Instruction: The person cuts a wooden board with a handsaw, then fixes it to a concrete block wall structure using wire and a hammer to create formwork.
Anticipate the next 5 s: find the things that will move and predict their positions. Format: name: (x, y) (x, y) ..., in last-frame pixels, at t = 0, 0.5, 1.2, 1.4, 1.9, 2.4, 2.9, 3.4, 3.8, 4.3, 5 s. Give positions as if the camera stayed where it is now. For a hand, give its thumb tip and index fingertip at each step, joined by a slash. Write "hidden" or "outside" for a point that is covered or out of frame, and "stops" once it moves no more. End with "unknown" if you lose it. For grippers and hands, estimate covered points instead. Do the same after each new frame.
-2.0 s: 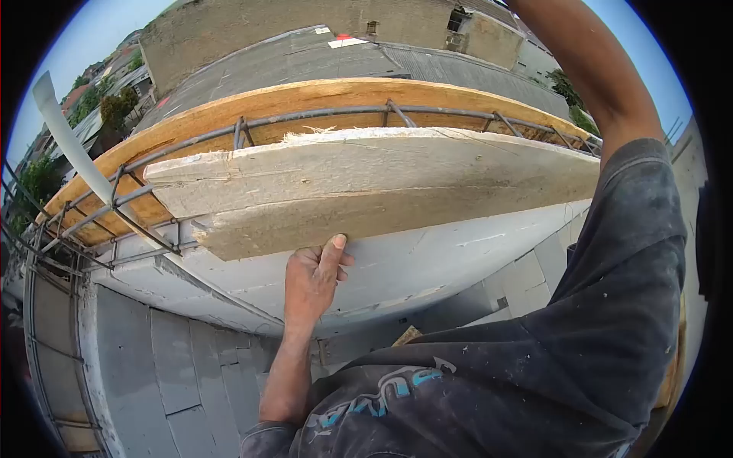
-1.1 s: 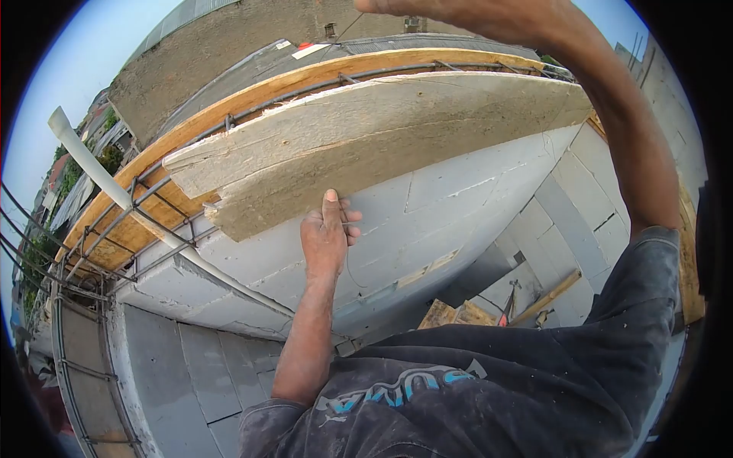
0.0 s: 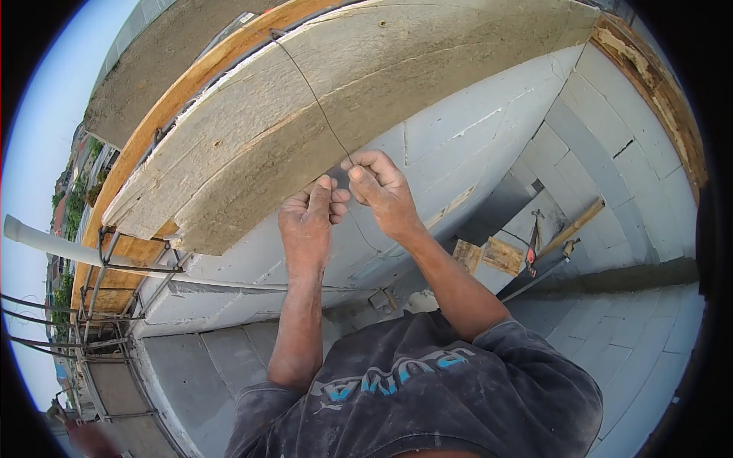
long cement-stained wooden board: (338, 89) (332, 95) (338, 90) (335, 86) (336, 84) (337, 87) (338, 88) (334, 89) (373, 63) (390, 64) (411, 60)
thin dark tie wire: (341, 143) (337, 150) (349, 157) (343, 152) (334, 145) (328, 144) (325, 148) (321, 154) (315, 153) (323, 152) (321, 153)
left hand: (324, 178)/(338, 186) (327, 175)/(339, 177) (316, 170)/(332, 188) (314, 170)/(331, 190) (334, 160)/(339, 184) (336, 154)/(346, 183) (327, 161)/(340, 175) (325, 163)/(335, 174) (327, 159)/(345, 175) (327, 160)/(344, 182) (327, 160)/(336, 169)
right hand: (354, 168)/(346, 166) (343, 184)/(345, 181) (363, 196)/(352, 187) (356, 201)/(345, 194) (358, 195)/(337, 195) (356, 187)/(339, 194) (360, 182)/(344, 185) (363, 203)/(358, 195) (372, 158)/(366, 175) (375, 204)/(366, 215) (377, 167)/(369, 179)

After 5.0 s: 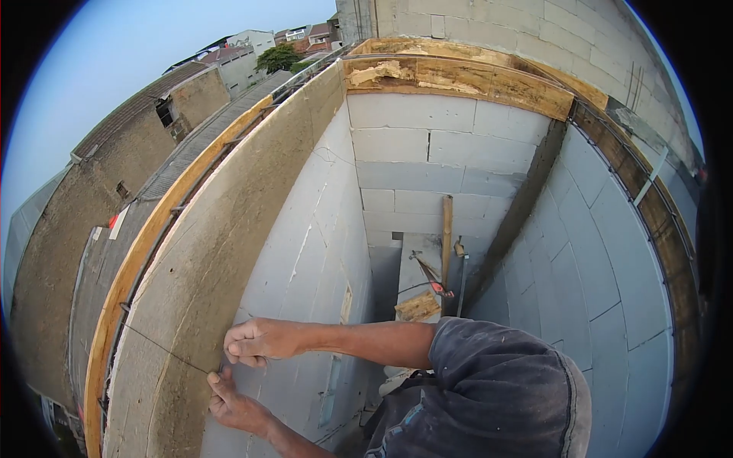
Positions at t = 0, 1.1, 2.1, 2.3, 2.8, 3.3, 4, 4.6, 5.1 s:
long cement-stained wooden board: (212, 263) (196, 277) (188, 295) (188, 297) (177, 331) (175, 335) (179, 332) (171, 329) (174, 337)
thin dark tie wire: (203, 370) (202, 367) (206, 366) (204, 370) (218, 364) (213, 367) (218, 367) (205, 375) (213, 374)
left hand: (209, 373)/(222, 371) (207, 375)/(224, 372) (211, 373)/(235, 383) (211, 374)/(232, 381) (209, 387)/(224, 378) (194, 390)/(222, 379) (210, 388)/(223, 377) (197, 395)/(216, 378) (198, 392)/(224, 387)
right hand: (239, 358)/(243, 367) (238, 353)/(244, 359) (258, 390)/(262, 392) (247, 395)/(258, 401) (252, 381)/(257, 386) (245, 351)/(245, 361) (246, 396)/(247, 394) (227, 357)/(232, 369) (243, 410)/(250, 405)

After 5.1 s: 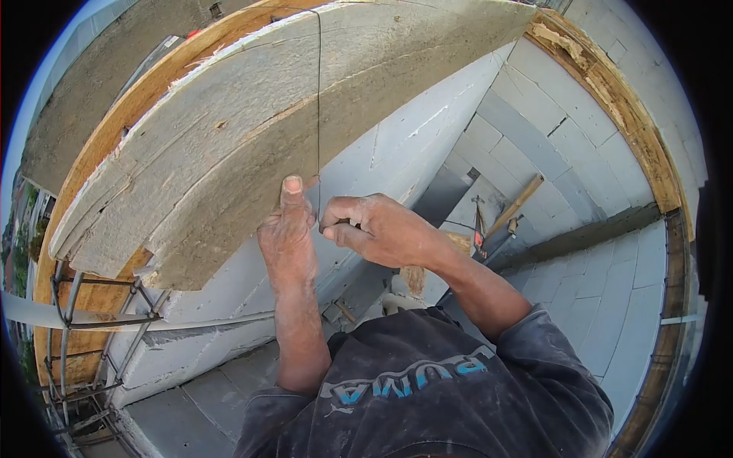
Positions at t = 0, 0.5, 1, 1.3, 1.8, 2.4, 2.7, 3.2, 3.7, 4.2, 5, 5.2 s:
left hand: (292, 176)/(312, 192) (291, 176)/(312, 210) (288, 175)/(309, 211) (288, 178)/(312, 196) (323, 257)/(292, 220) (287, 208)/(317, 191) (288, 208)/(315, 189) (290, 219)/(313, 201) (290, 222)/(320, 204) (297, 225)/(312, 204) (507, 115)/(482, 105) (512, 68)/(491, 74)
right hand: (329, 229)/(337, 228) (346, 207)/(345, 209) (372, 147)/(365, 162) (327, 208)/(324, 218) (346, 210)/(342, 199) (358, 142)/(341, 160) (325, 192)/(323, 204) (333, 166)/(332, 182) (307, 202)/(312, 216) (328, 178)/(326, 207) (505, 70)/(502, 68) (498, 57)/(500, 55)

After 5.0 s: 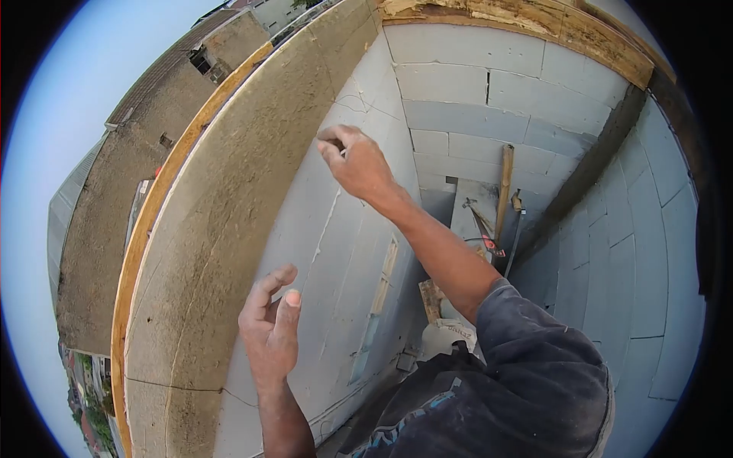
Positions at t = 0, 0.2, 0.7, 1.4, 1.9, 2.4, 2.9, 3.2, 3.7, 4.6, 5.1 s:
thin dark tie wire: (337, 98) (334, 95) (333, 102) (330, 93) (332, 92) (306, 80) (310, 83) (301, 50) (322, 55) (317, 42) (318, 43)
left hand: (293, 287)/(287, 267) (335, 132)/(335, 144) (321, 109)/(325, 110) (325, 98)/(328, 99) (328, 98)/(331, 101) (361, 103)/(368, 77) (342, 94)/(338, 87) (345, 96)/(337, 90) (343, 94)/(332, 88) (343, 97)/(336, 95) (341, 95)/(335, 94)
right hand: (322, 151)/(324, 144) (342, 102)/(346, 94) (349, 104)/(344, 113) (343, 99)/(341, 108) (343, 101)/(339, 105) (345, 100)/(340, 103) (359, 92)/(352, 95) (257, 20)/(250, 29) (274, 78)/(277, 88) (264, 63)/(261, 76) (264, 62)/(264, 74)

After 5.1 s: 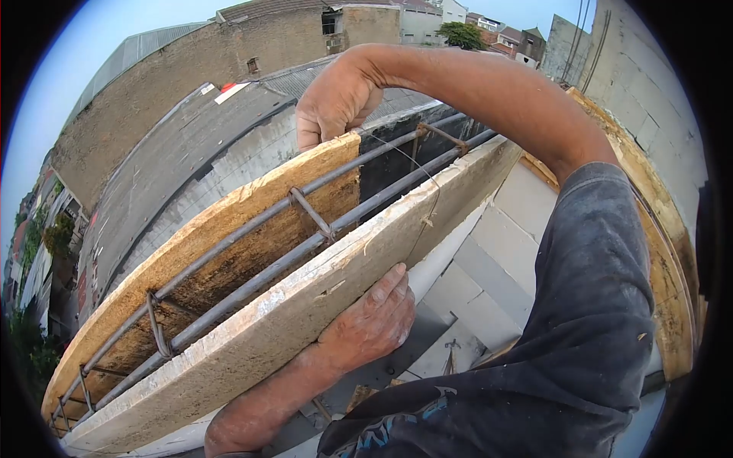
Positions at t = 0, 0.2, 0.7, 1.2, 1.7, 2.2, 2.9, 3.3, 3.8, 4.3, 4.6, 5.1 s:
thin dark tie wire: (438, 189) (438, 187) (438, 191) (384, 237) (403, 298) (378, 306) (422, 320) (430, 336) (449, 341) (593, 335) (571, 353) (432, 315)
left hand: (400, 304)/(395, 295) (399, 305)/(396, 297) (400, 304)/(399, 299) (404, 311)/(416, 310) (392, 297)/(416, 293) (384, 299)/(399, 291) (398, 304)/(424, 298) (409, 326)/(423, 319) (412, 329)/(433, 316) (399, 303)/(416, 275) (400, 303)/(416, 277) (409, 303)/(436, 304)
right hand: (334, 164)/(324, 177) (334, 165)/(320, 178) (385, 43)/(381, 49) (417, 304)/(405, 309) (428, 312)/(421, 304) (387, 356)/(385, 327) (458, 342)/(446, 339) (457, 348)/(452, 327) (456, 372)/(468, 363) (665, 320)/(670, 318) (640, 342)/(643, 341) (486, 317)/(486, 319)

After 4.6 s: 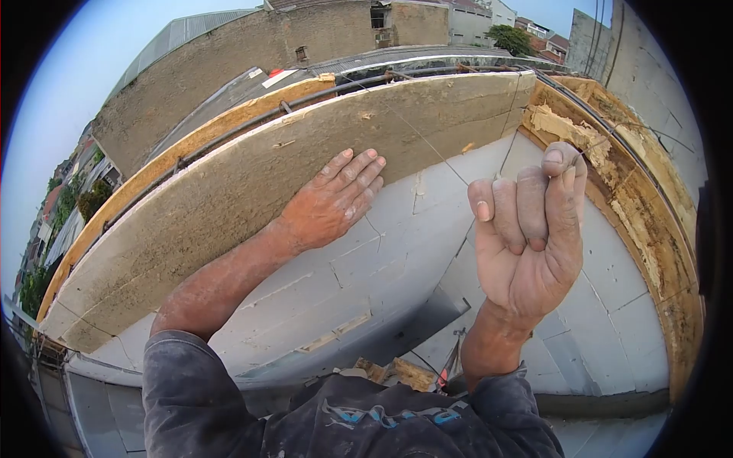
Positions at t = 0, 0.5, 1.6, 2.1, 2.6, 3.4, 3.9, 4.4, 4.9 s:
thin dark tie wire: (444, 160) (383, 208) (364, 195) (364, 196) (363, 208) (349, 198) (361, 215) (348, 201) (364, 197)
left hand: (365, 207)/(378, 182) (363, 195)/(377, 186) (351, 202)/(371, 191) (353, 203)/(371, 191) (356, 206)/(369, 196) (357, 200)/(372, 196) (379, 210)/(373, 203) (367, 199)/(367, 196) (378, 221)/(370, 213)
right hand: (571, 182)/(558, 160) (440, 225)/(435, 220) (374, 213)/(375, 207) (375, 204)/(376, 198) (381, 217)/(381, 209) (349, 225)/(355, 202) (336, 238)/(354, 211) (349, 224)/(346, 214) (354, 223)/(347, 223)

